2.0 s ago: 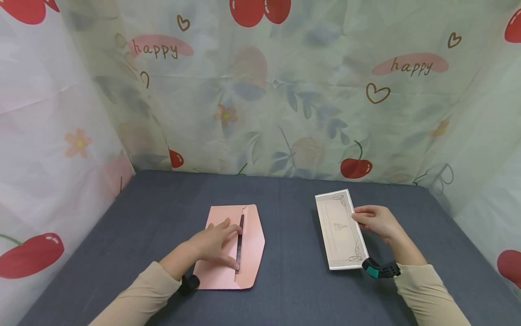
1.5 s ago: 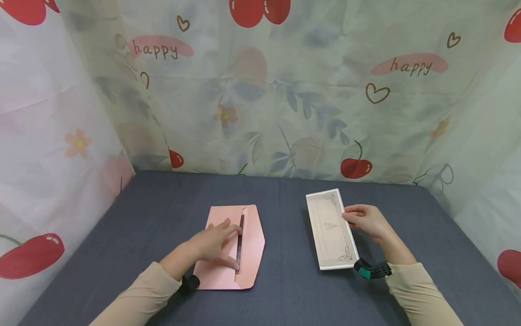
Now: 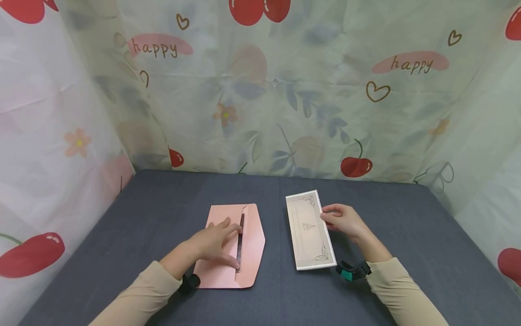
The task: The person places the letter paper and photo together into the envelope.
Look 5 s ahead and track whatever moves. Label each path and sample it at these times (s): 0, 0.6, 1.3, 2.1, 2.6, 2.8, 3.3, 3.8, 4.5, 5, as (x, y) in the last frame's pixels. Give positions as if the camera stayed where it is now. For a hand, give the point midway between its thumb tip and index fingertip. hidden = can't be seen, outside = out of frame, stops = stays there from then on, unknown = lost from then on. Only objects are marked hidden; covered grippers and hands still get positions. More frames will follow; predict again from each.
cream letter paper with ornate border and photo: (310, 229) (300, 229) (292, 232) (281, 236) (275, 239) (273, 240) (269, 242) (268, 241) (264, 239) (260, 240)
right hand: (319, 211) (310, 210) (300, 212) (290, 216) (285, 218) (283, 219) (279, 220) (277, 219) (273, 219) (271, 221)

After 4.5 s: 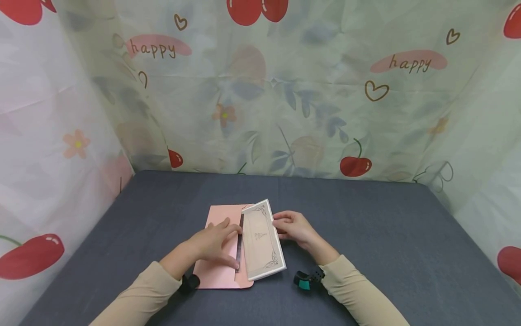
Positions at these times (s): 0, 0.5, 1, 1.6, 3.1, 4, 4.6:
cream letter paper with ornate border and photo: (263, 239) (259, 240) (255, 241) (252, 243) stops
right hand: (273, 218) (270, 221) (268, 224) (265, 226) (261, 226) stops

